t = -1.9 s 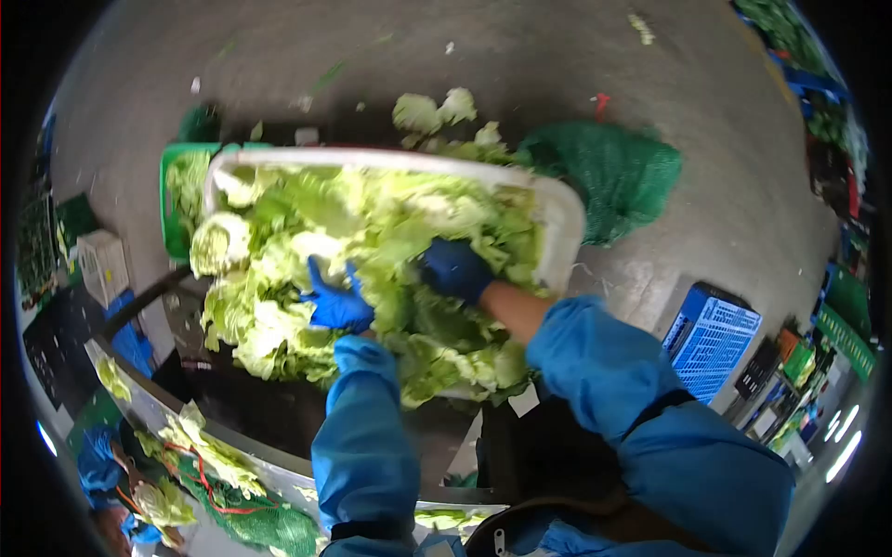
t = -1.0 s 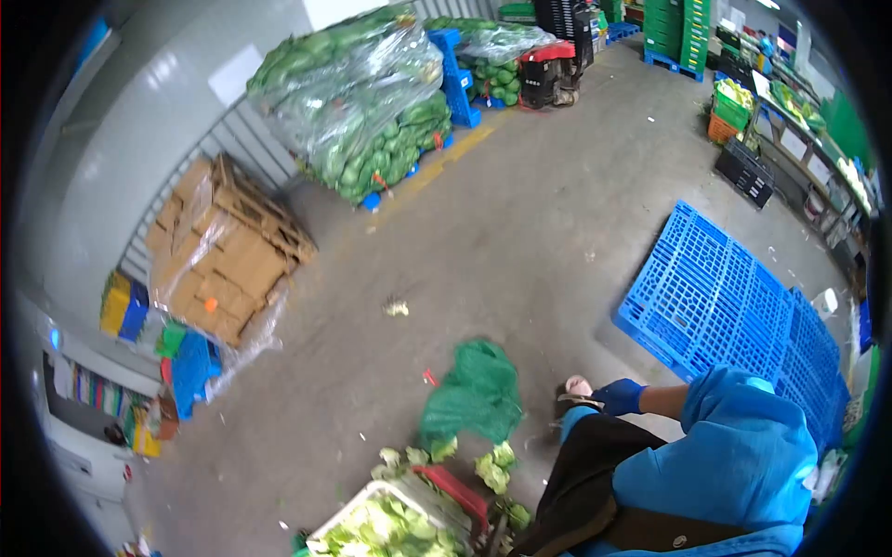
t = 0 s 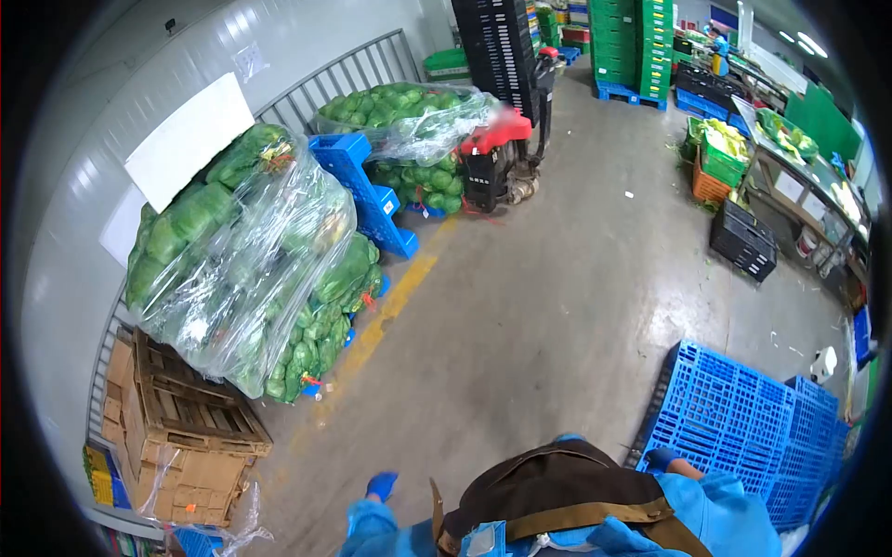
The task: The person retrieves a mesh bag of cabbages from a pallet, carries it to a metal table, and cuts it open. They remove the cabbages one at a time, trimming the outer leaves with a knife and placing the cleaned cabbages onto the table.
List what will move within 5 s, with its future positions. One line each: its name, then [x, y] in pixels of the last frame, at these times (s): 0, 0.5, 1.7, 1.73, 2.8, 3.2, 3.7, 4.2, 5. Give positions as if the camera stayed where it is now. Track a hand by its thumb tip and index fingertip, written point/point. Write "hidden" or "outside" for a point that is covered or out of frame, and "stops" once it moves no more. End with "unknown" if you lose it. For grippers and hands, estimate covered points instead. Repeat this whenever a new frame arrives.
wooden-handled knife: hidden hidden [432, 111] [428, 107] [357, 108] [355, 105] [368, 96] [393, 87] [433, 85]
green mesh bag of cabbages: [355, 109] [355, 109] [355, 109] [355, 109] [342, 106] [346, 105] [352, 93] [367, 77] [378, 118]
left hand: [397, 480]/[395, 476] [423, 304]/[420, 303] [380, 121]/[377, 122] [377, 121]/[375, 122] [335, 131]/[332, 132] [329, 130]/[329, 134] [332, 110]/[335, 113] [363, 90]/[363, 93] [402, 81]/[402, 84]
right hand: [645, 469]/[644, 463] [583, 276]/[582, 279] [432, 117]/[429, 118] [427, 113]/[424, 114] [353, 110]/[352, 110] [352, 107]/[349, 108] [363, 98]/[363, 97] [389, 90]/[389, 90] [430, 86]/[430, 86]

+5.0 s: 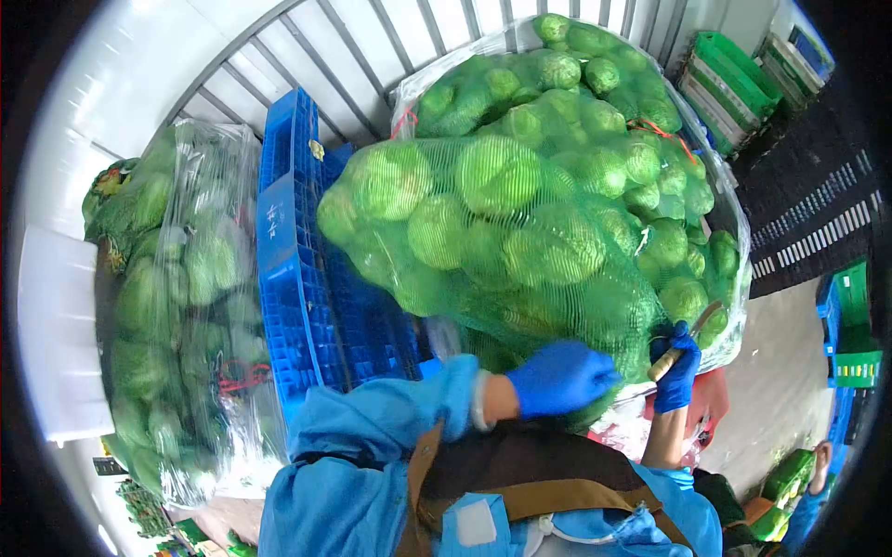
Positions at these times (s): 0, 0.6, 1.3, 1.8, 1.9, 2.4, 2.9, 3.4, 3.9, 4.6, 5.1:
wooden-handled knife: [686, 338] [675, 286] [673, 350] [631, 547] outside outside outside outside outside outside outside
green mesh bag of cabbages: [495, 251] [486, 208] [560, 268] [635, 511] [624, 547] outside outside outside outside outside outside
left hand: [604, 377]/[598, 373] [332, 248]/[353, 243] [317, 179]/[335, 181] [418, 393]/[434, 359] [495, 450]/[502, 403] [659, 334]/[635, 338] [649, 522]/[641, 506] outside outside outside outside
right hand: [677, 336]/[679, 328] [657, 297]/[660, 293] [651, 347]/[648, 353] [600, 552]/[598, 551] outside outside outside outside outside outside outside

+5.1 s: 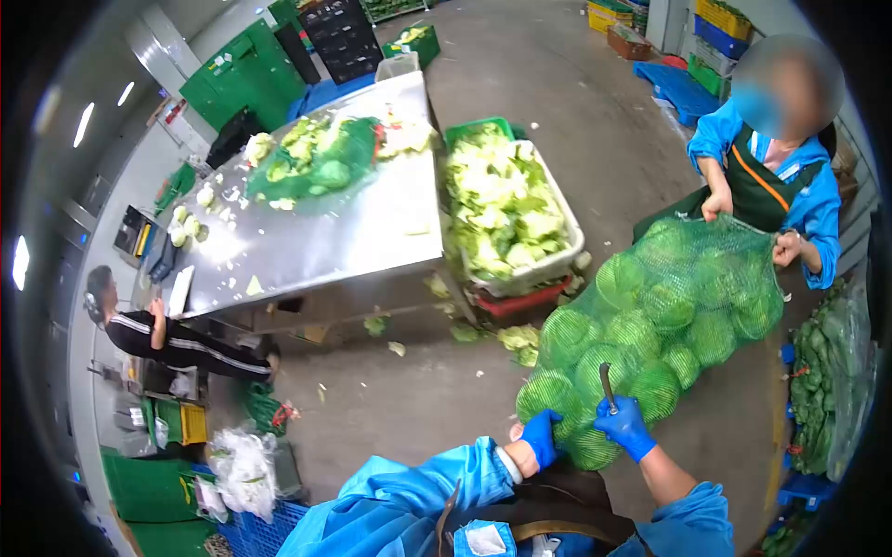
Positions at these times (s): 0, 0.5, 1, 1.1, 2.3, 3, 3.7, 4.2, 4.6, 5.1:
wooden-handled knife: [609, 393] [257, 165] [319, 190] [314, 188] [295, 183] [275, 152] [270, 170] [285, 166] [316, 155] [340, 156]
green mesh bag of cabbages: [648, 327] [351, 113] [291, 161] [288, 159] [254, 174] [250, 179] [241, 168] [244, 166] [246, 165] [234, 162]
left hand: [562, 415]/[571, 412] [231, 218]/[234, 198] [223, 171]/[233, 169] [222, 166]/[231, 163] [221, 191]/[215, 189] [215, 197]/[210, 192] [214, 199]/[211, 192] [215, 200]/[211, 193] [215, 199]/[211, 192] [217, 178]/[215, 168]
right hand: [595, 424]/[602, 417] [246, 173]/[246, 175] [313, 202]/[311, 188] [309, 204]/[308, 189] [294, 189]/[299, 183] [274, 157]/[277, 152] [272, 169]/[275, 168] [286, 166]/[288, 166] [320, 154]/[320, 153] [338, 160]/[343, 160]

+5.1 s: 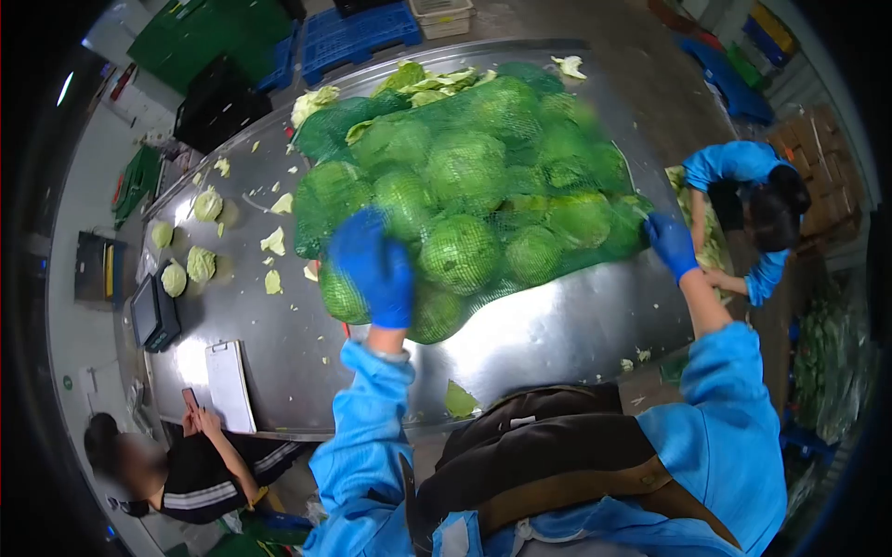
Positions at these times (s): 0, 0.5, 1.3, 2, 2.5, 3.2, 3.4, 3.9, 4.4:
wooden-handled knife: [644, 214] [555, 246] [518, 236] [471, 254] [443, 306] [446, 313] [428, 303] [337, 340] [570, 301]
green mesh bag of cabbages: [467, 209] [471, 194] [448, 208] [461, 204] [463, 200] [457, 210] [460, 207] [466, 212] [483, 209]
left hand: [389, 242]/[382, 215] [490, 171]/[490, 169] [497, 166]/[496, 166] [486, 143]/[484, 143] [483, 137]/[487, 136] [392, 242]/[393, 237] [375, 239]/[377, 234] [320, 159]/[331, 156] [534, 270]/[534, 240]
right hand: [648, 225]/[649, 223] [552, 244]/[539, 245] [510, 226]/[499, 229] [459, 228]/[455, 238] [426, 293]/[422, 300] [433, 313]/[428, 324] [413, 301]/[405, 314] [320, 318]/[319, 333] [561, 302]/[561, 296]

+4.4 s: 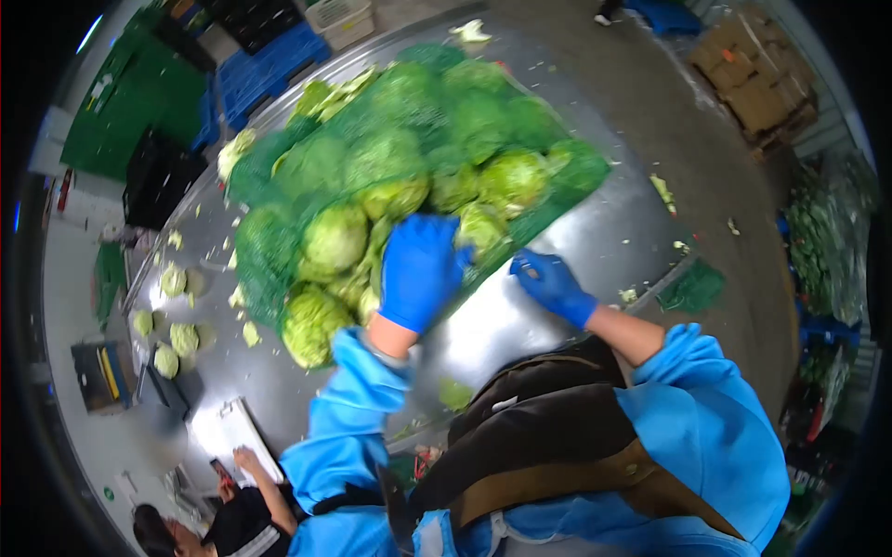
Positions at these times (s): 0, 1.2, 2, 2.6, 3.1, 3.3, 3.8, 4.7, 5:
wooden-handled knife: [524, 267] [526, 252] [436, 245] [495, 303] [451, 335] [455, 328] [526, 288] hidden hidden
green cabbage: [396, 257] [396, 257] [410, 278] [468, 341] [443, 371] [443, 367] [443, 359] [440, 338] [428, 365]
large dark green cabbage leaf: hidden hidden hidden hidden hidden [423, 332] [502, 308] [511, 301] [511, 301]
left hand: [466, 250]/[456, 221] [421, 320]/[395, 307] [425, 326]/[416, 313] [453, 347]/[442, 330] [395, 358]/[389, 340] [434, 388]/[409, 369] [462, 374]/[413, 338] [462, 356]/[412, 321] [442, 384]/[394, 358]
right hand: [514, 272]/[513, 265] [522, 265]/[522, 253] [442, 252]/[446, 232] [488, 329]/[493, 310] [454, 368]/[457, 330] [444, 349]/[451, 330] [537, 313]/[534, 294] [470, 332]/[468, 329] [502, 339]/[500, 333]

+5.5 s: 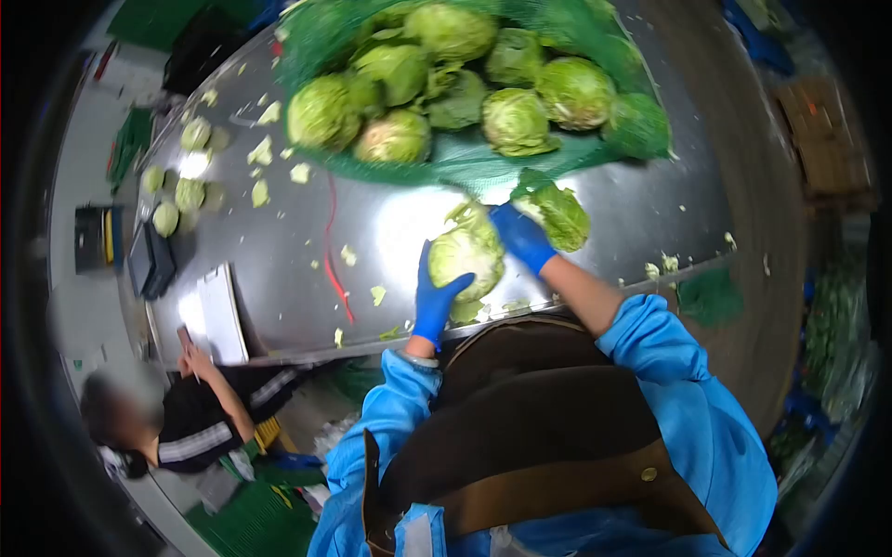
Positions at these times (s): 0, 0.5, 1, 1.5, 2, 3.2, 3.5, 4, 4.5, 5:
wooden-handled knife: hidden [480, 188] [477, 189] [474, 190] hidden [446, 241] [443, 233] [435, 223] stops
green cabbage: [466, 260] [468, 269] [464, 261] [457, 279] [463, 251] [485, 256] stops
cabbage stem end piece: [526, 217] [531, 210] [537, 202] stops
light green cabbage leaf: [470, 214] [485, 197] [486, 187] stops
left hand: [474, 278]/[435, 243] [446, 293]/[406, 275] [464, 265]/[420, 250] [454, 292]/[418, 267] [473, 266]/[424, 231] [296, 326]/[289, 328] [289, 314]/[295, 329] stops
right hand: [496, 218]/[495, 215] [487, 211]/[489, 178] [474, 244]/[467, 224] [486, 208]/[488, 190] [474, 226]/[466, 211] [456, 281]/[447, 243] [445, 261]/[442, 240] [441, 233]/[440, 230] stops

